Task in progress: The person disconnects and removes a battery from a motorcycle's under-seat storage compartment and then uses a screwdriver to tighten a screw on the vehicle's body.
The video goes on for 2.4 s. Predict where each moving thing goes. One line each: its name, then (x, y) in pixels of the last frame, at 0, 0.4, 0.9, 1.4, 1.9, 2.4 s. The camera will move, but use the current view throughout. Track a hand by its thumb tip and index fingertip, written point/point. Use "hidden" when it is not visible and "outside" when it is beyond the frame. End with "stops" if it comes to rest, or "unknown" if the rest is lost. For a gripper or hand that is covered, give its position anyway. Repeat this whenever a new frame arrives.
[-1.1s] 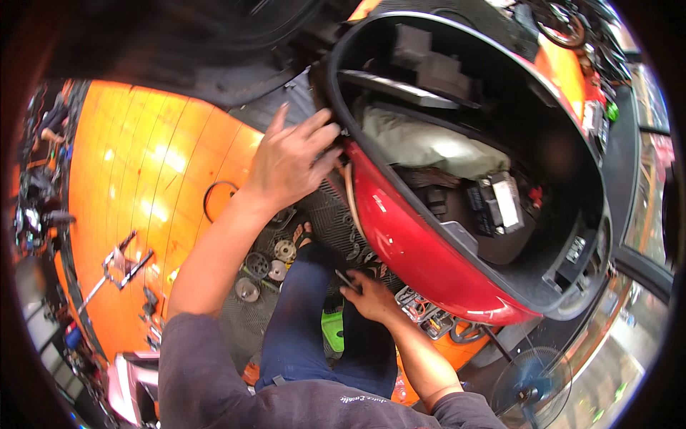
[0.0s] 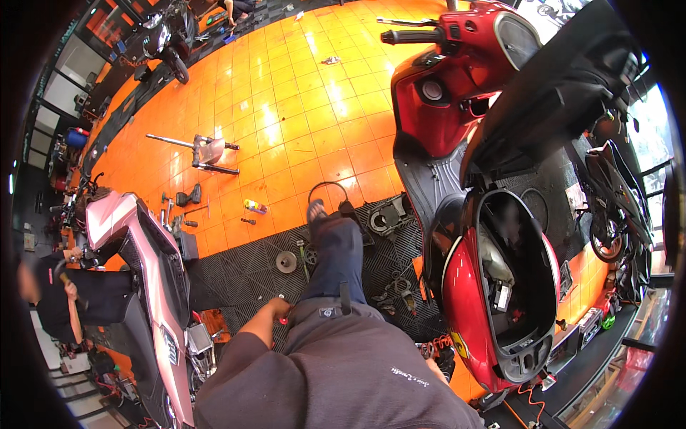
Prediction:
screwdriver with dark handle: hidden hidden hidden (384, 58) (413, 44) (450, 58)
left hand: (295, 305)/(293, 307) (265, 172)/(264, 176) (279, 133)/(278, 138) (277, 62)/(276, 67) (347, 26)/(344, 30) (426, 18)/(425, 21)
right hand: (414, 360)/(417, 359) (408, 279)/(415, 286) (352, 199)/(359, 211) (382, 59)/(385, 66) (404, 40)/(410, 49) (446, 51)/(447, 61)

